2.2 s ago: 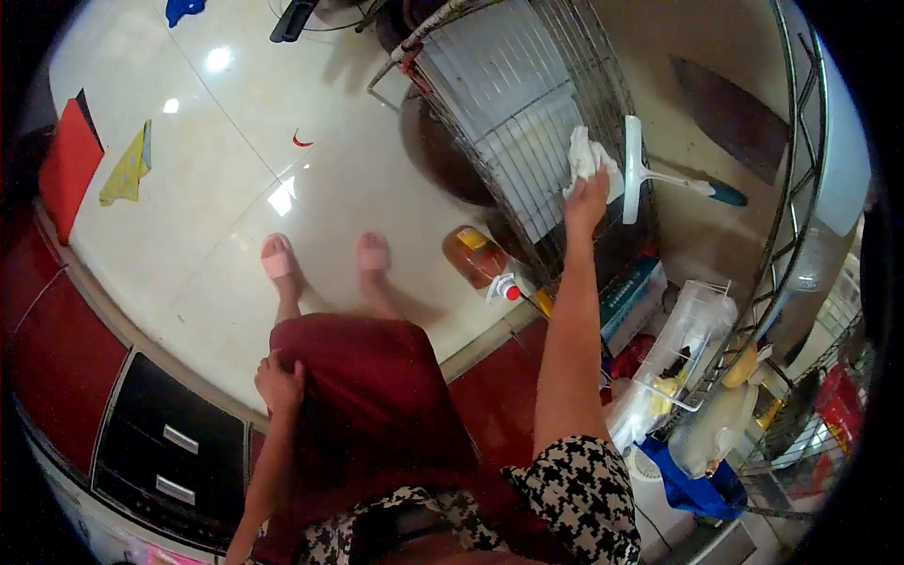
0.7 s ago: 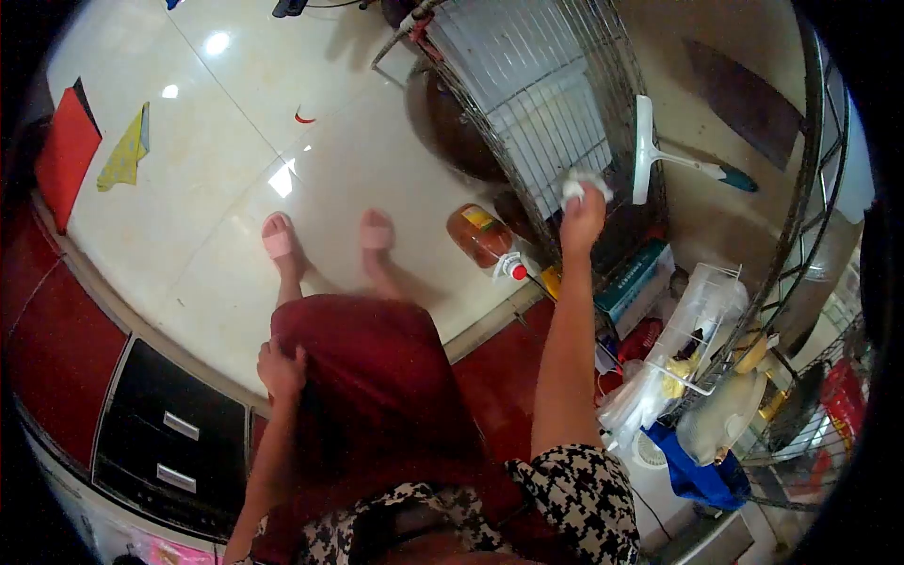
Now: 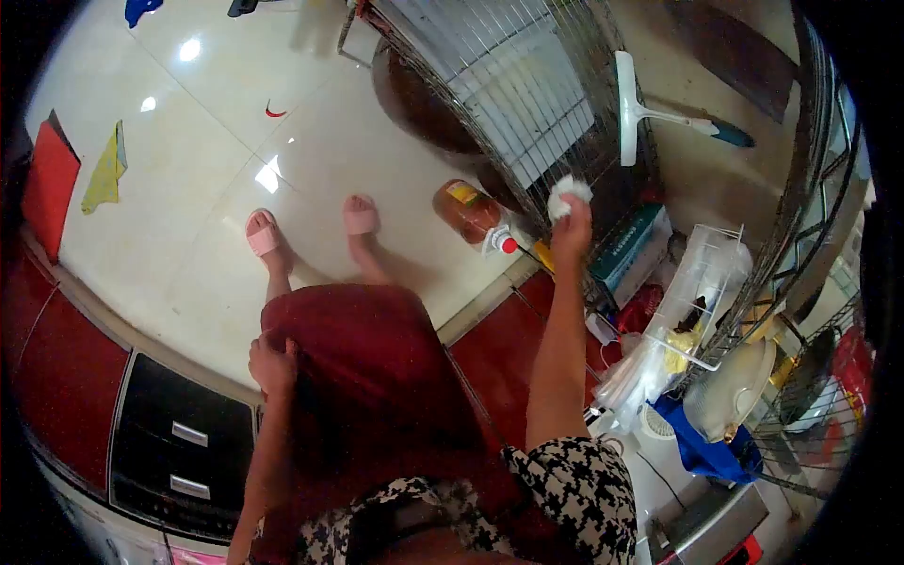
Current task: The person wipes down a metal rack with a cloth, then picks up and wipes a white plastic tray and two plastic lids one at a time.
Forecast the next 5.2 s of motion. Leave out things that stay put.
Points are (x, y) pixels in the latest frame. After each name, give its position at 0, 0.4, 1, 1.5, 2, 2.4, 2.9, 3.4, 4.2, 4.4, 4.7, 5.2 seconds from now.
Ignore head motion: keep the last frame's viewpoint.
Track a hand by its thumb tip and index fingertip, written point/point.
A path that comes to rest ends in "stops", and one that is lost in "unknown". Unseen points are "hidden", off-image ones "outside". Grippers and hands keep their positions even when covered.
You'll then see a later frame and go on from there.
white cloth: (568, 195) (581, 214) (603, 206) (598, 227) (594, 166) (578, 144) (625, 110) (594, 187) (583, 262) (582, 264) (584, 259) (552, 112)
white squeegee with teal grip: (661, 116) (661, 116) (661, 116) (661, 116) (661, 116) (661, 116) (674, 122) (642, 187) (618, 249) (617, 247) (610, 242) (607, 247)
right hand: (562, 213)/(562, 194) (586, 221)/(589, 210) (603, 219)/(609, 208) (587, 230)/(602, 231) (595, 174)/(606, 171) (592, 149)/(607, 149) (656, 112)/(643, 107) (623, 178)/(623, 182) (603, 246)/(610, 263) (603, 248)/(612, 260) (614, 245)/(623, 249) (529, 110)/(541, 93)

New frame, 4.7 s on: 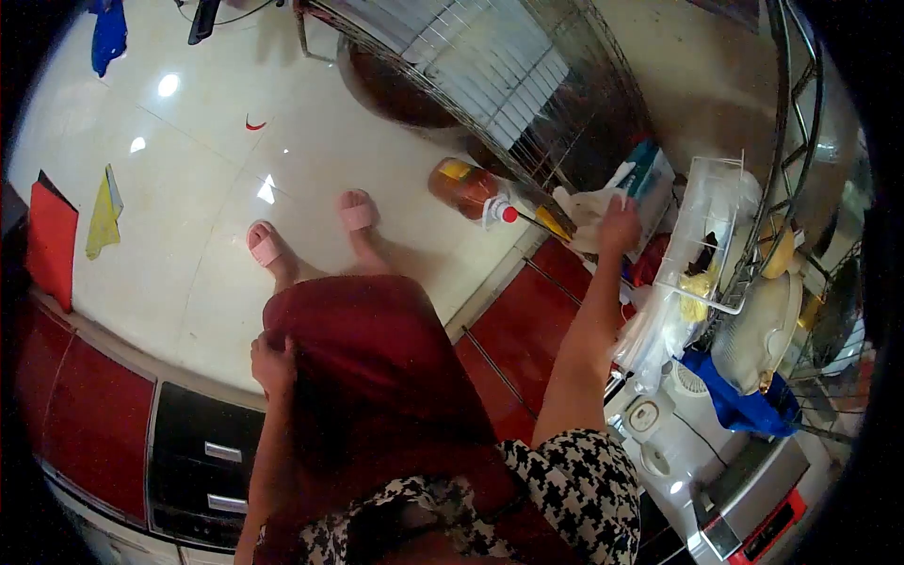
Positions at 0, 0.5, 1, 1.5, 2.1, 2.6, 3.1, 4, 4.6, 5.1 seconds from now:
white cloth: (585, 215) (516, 65) (416, 0) (451, 57) outside outside (616, 35) (688, 48) (624, 27) (624, 26)
white squeegee with teal grip: (606, 191) (586, 207) stops
right hand: (613, 195)/(623, 199) (492, 67)/(501, 48) (423, 4)/outside (457, 73)/(456, 56) (363, 1)/outside outside (630, 43)/(632, 42) (686, 49)/(695, 52) (628, 38)/(620, 25) (626, 36)/(617, 23)

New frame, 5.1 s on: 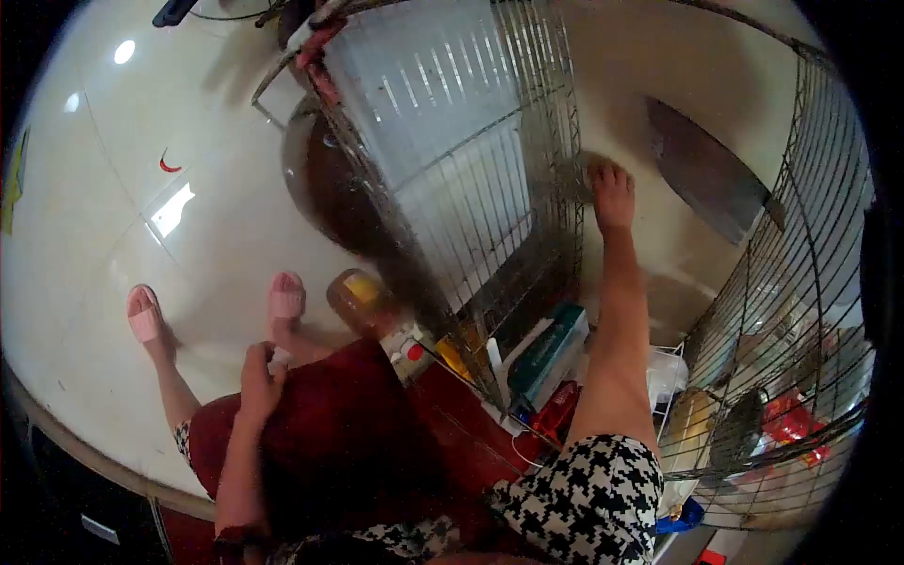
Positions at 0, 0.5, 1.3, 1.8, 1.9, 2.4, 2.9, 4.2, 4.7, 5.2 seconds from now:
white cloth: (600, 169) (598, 169) (595, 202) (606, 240) (625, 229) (607, 226) (625, 259) (605, 238) (596, 212) (595, 178)
left hand: (279, 361)/(268, 343) (259, 334)/(251, 323) (252, 326)/(244, 314) (259, 328)/(252, 316) (262, 327)/(255, 316) (262, 322)/(256, 311) (263, 318)/(258, 307) (267, 311)/(263, 304) (246, 315)/(241, 307) (241, 315)/(237, 310)
right hand: (599, 181)/(594, 165) (595, 180)/(594, 164) (596, 217)/(591, 200) (614, 245)/(617, 233) (630, 243)/(637, 235) (620, 233)/(633, 235) (612, 263)/(623, 269) (610, 236)/(604, 258) (596, 216)/(611, 222) (587, 174)/(602, 189)

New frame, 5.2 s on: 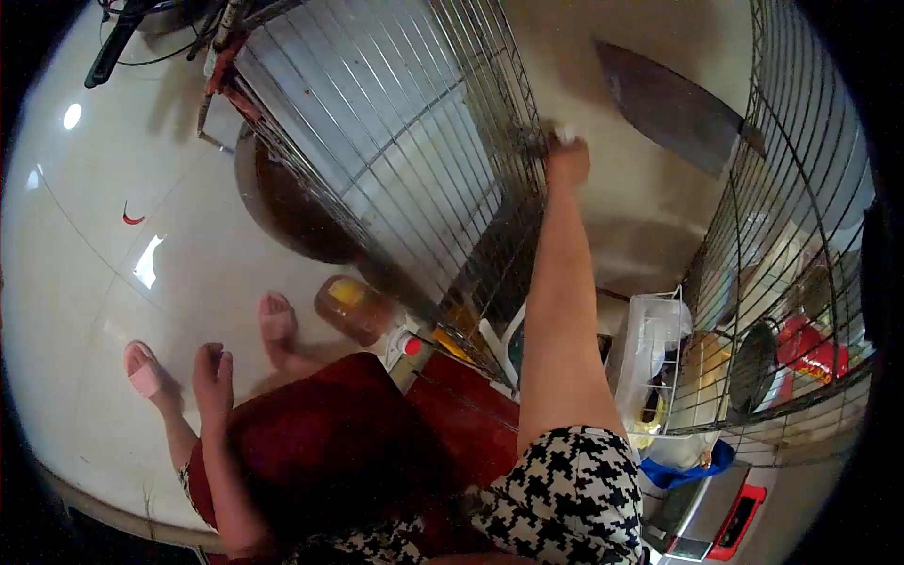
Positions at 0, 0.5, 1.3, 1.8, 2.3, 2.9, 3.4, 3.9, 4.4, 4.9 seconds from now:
white cloth: (558, 134) (571, 206) (628, 211) (621, 193) (611, 165) (505, 58) outside outside (719, 15) (638, 5)
left hand: (224, 355)/(219, 350) (225, 353)/(220, 347) (222, 350)/(216, 342) (227, 350)/(220, 342) (234, 347)/(227, 338) (228, 350)/(220, 339) (407, 132)/(417, 44) (383, 127)/(377, 52) stops
right hand: (549, 132)/(568, 144) (560, 203)/(568, 215) (623, 175)/(629, 181) (622, 180)/(625, 178) (615, 162)/(621, 168) (533, 76)/(530, 52) outside outside outside/(725, 18) outside

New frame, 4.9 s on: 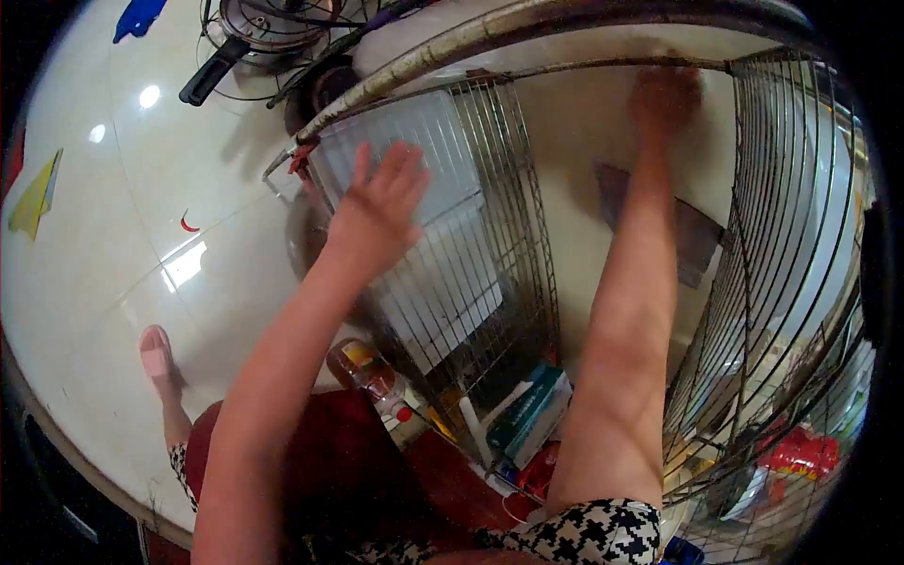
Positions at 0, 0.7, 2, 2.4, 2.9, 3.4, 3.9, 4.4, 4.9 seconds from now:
white cloth: (645, 140) (550, 146) (495, 238) (399, 423) (383, 391) (386, 376) (387, 369) (382, 382) (386, 369)
left hand: (416, 232)/(425, 175) (415, 233)/(424, 174) (129, 536)/(112, 522) (62, 425)/(54, 399) (267, 341)/(265, 313) (317, 223)/(316, 215) (321, 214)/(333, 220) (321, 217)/(331, 224) (320, 253)/(346, 276)
right hand: (650, 72)/(674, 60) (541, 160)/(540, 148) (485, 266)/(488, 257) (442, 434)/(424, 415) (403, 394)/(410, 382) (418, 385)/(420, 368) (434, 380)/(426, 365) (423, 384)/(444, 386) (420, 370)/(431, 367)

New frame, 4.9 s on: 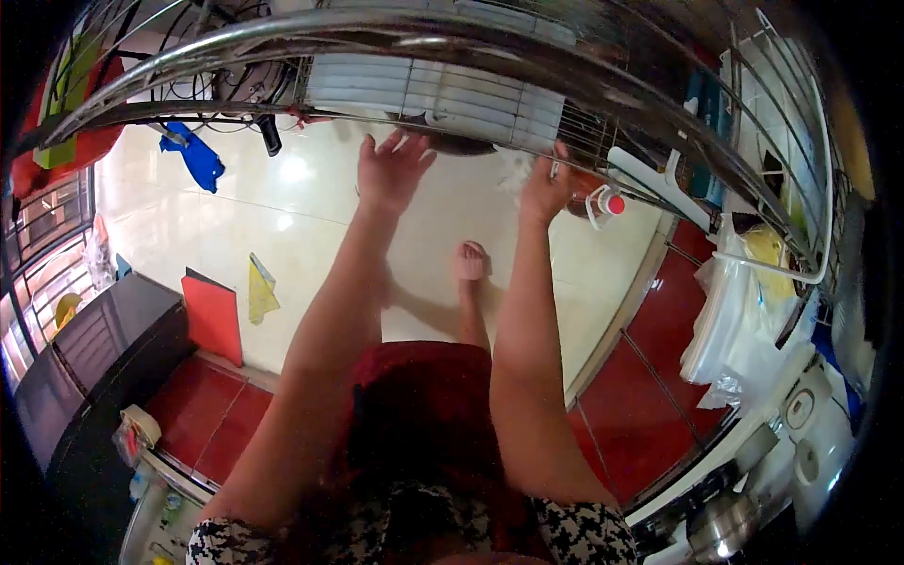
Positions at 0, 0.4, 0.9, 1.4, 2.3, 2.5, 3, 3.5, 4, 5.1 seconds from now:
white cloth: (514, 169) (511, 169) (509, 173) (507, 175) (504, 176) (503, 176) (526, 234) (500, 293) (496, 320) (489, 321)
white plastic tray: (497, 102) (497, 102) (508, 78) (505, 74) (503, 83) (506, 83) (500, 156) (477, 195) (492, 222) (470, 227)
left hand: (368, 137)/(403, 131) (386, 134)/(411, 131) (387, 121)/(437, 111) (382, 122)/(437, 107) (384, 128)/(438, 101) (381, 125)/(433, 110) (431, 153)/(447, 150) (409, 209)/(421, 202) (376, 155)/(378, 138) (365, 209)/(367, 192)
right hand: (543, 151)/(558, 142) (542, 152)/(551, 146) (549, 154)/(554, 147) (544, 160)/(551, 152) (543, 164)/(553, 158) (539, 163)/(551, 161) (553, 217)/(560, 204) (516, 264)/(515, 254) (520, 290)/(519, 285) (506, 292)/(505, 286)

